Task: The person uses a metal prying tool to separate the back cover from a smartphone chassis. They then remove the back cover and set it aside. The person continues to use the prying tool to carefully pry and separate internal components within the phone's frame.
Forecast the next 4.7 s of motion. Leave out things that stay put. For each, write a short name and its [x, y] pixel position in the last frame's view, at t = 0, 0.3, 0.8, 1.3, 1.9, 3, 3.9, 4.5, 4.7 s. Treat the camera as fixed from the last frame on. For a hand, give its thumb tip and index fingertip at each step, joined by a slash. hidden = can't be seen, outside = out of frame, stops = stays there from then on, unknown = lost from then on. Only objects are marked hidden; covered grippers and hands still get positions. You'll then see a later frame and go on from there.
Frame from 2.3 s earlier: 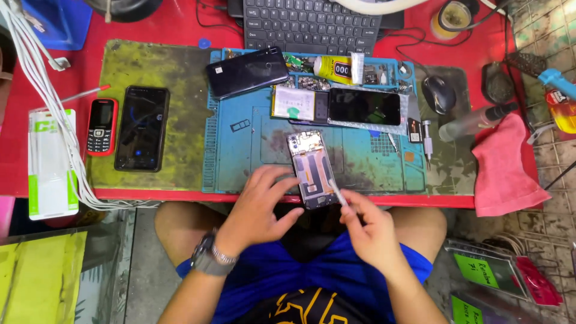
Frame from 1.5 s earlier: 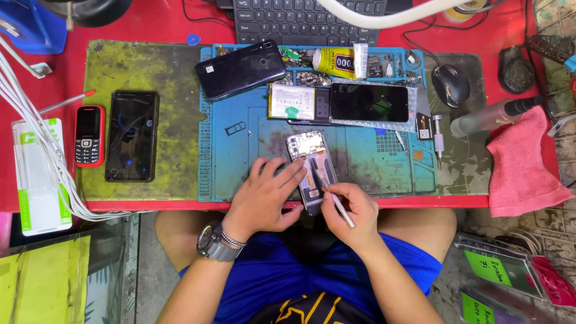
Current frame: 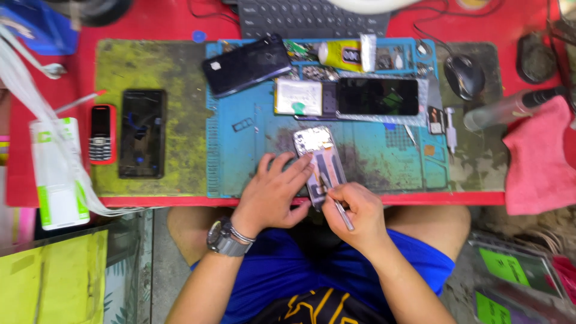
silver metal prying knife: [338, 206] [340, 209] [344, 212] [342, 213] [348, 226] [330, 202] [333, 216] [339, 233] [341, 235]
left hand: [306, 205]/[312, 168] [307, 206]/[312, 169] [308, 207]/[312, 167] [307, 206]/[314, 169] [307, 203]/[313, 167] [310, 201]/[310, 155] stops
right hand: [327, 196]/[328, 196] [333, 201]/[333, 202] [334, 204]/[337, 206] [332, 205]/[332, 205] [339, 215]/[340, 218] [322, 189]/[321, 192] [323, 204]/[324, 208] [331, 220]/[331, 223] [333, 223]/[334, 227]

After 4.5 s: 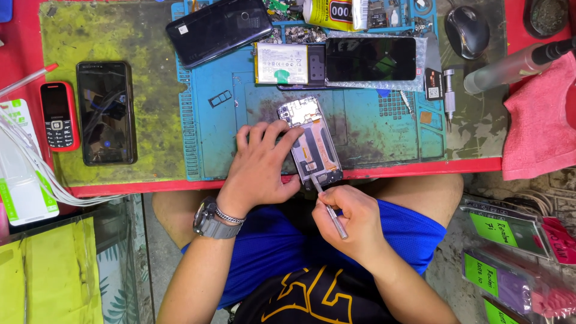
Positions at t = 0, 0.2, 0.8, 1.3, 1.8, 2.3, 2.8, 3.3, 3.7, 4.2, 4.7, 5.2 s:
silver metal prying knife: [330, 211] [332, 212] [347, 214] [358, 180] [445, 126] [454, 120] stops
left hand: [293, 183]/[300, 130] [293, 182]/[300, 130] [294, 183]/[303, 132] [303, 149]/[307, 146] [303, 147]/[305, 144] [306, 156]/[300, 162] [314, 191]/[306, 149] [309, 188]/[306, 144] stops
right hand: [321, 197]/[321, 201] [323, 201]/[324, 205] [337, 205]/[335, 204] [347, 179]/[348, 167] [428, 133]/[439, 111] [344, 161]/[343, 149] [314, 165]/[314, 168] [318, 172]/[311, 175] [321, 184]/[315, 182] [324, 168]/[322, 170] [400, 175]/[390, 173] [370, 151]/[366, 151]

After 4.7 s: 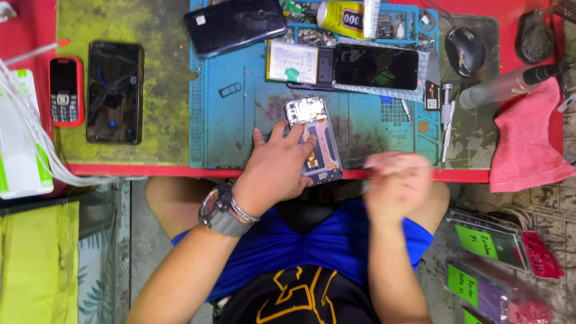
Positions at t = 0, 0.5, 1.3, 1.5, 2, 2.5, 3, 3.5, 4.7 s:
small strip of translucent tape: hidden [385, 151] [260, 182] [222, 192] [211, 189] [203, 187] [202, 200] [201, 215] hidden
left hand: [310, 185]/[310, 142] [309, 186]/[312, 142] [267, 204]/[265, 204] [213, 172]/[218, 170] [181, 188]/[190, 196] [193, 181]/[204, 180] [172, 188]/[173, 190] [216, 216]/[195, 204] [180, 174]/[164, 178]
right hand: [402, 173]/[393, 170] [372, 152]/[368, 151] [327, 167]/[302, 168] [314, 188]/[299, 186] [306, 222]/[297, 224] [303, 224]/[295, 226] [303, 223]/[293, 225] [209, 204]/[206, 205] [199, 184]/[223, 191]

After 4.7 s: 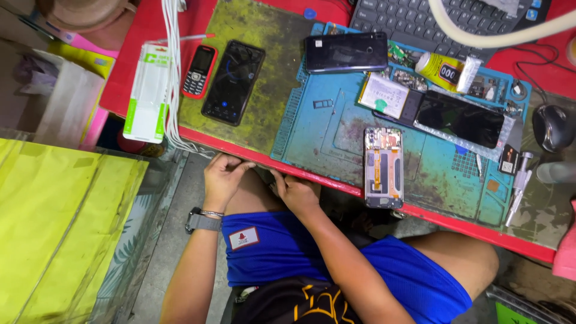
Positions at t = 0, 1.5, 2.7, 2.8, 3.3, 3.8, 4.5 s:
smartphone chassis: [383, 167] [385, 174] [391, 171] [391, 172] [404, 152] [396, 155] [397, 159]
left hand: [253, 164]/[240, 163] [376, 167]/[377, 161] [371, 180]/[365, 160] [371, 193]/[363, 172] [402, 186]/[393, 129] [391, 195]/[389, 139] [391, 191]/[389, 139]
right hand: [268, 177]/[284, 190] [366, 212]/[404, 191] [371, 206]/[393, 193] [381, 206]/[394, 195] [386, 195]/[393, 178] [389, 197]/[388, 179] [388, 202]/[390, 180]

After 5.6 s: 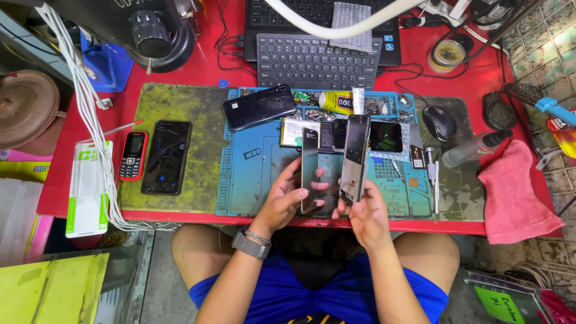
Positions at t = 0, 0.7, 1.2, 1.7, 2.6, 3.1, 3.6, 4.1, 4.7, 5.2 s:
smartphone chassis: [355, 159] [356, 160] [357, 161] [353, 163] [347, 163] [348, 162] [352, 167] [335, 195] [329, 196] [329, 195]
cracked phone screen panel: [314, 171] [301, 162] [295, 168] [240, 172] [204, 168] stops
left hand: [308, 192]/[306, 157] [289, 179]/[297, 154] [279, 178]/[281, 163] [242, 185]/[251, 179] [187, 174]/[186, 165] [226, 196]/[199, 176] [314, 256]/[317, 224] [297, 242]/[309, 226] [317, 217]/[322, 197] [320, 216]/[326, 196]
right hand: [356, 204]/[355, 182] [382, 198]/[351, 171] [382, 202]/[352, 173] [379, 204]/[350, 175] [375, 204]/[344, 176] [376, 202]/[344, 175] [379, 204]/[350, 184] [365, 222]/[331, 211] [363, 222]/[355, 216] [432, 200]/[438, 196]

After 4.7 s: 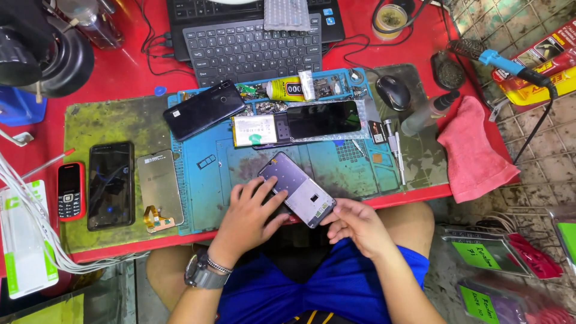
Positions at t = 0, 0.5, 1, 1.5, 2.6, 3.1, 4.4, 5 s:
smartphone chassis: [298, 189] [296, 189] [295, 195] [298, 195] [298, 195] [298, 195] [295, 196] [253, 171]
long thin gray-handled scraper: hidden hidden hidden hidden hidden hidden [351, 216] [373, 220]
left hand: [286, 216]/[287, 194] [288, 215]/[291, 193] [285, 217]/[276, 204] [129, 73]/[125, 71] outside [33, 3]/[62, 17] [301, 244]/[303, 207] [249, 188]/[252, 166]
right hand: [335, 210]/[326, 205] [399, 172]/[404, 167] [411, 156]/[408, 153] [402, 161]/[402, 157] [384, 178]/[384, 179] [409, 155]/[408, 152] [336, 221]/[328, 212] [379, 223]/[375, 215]

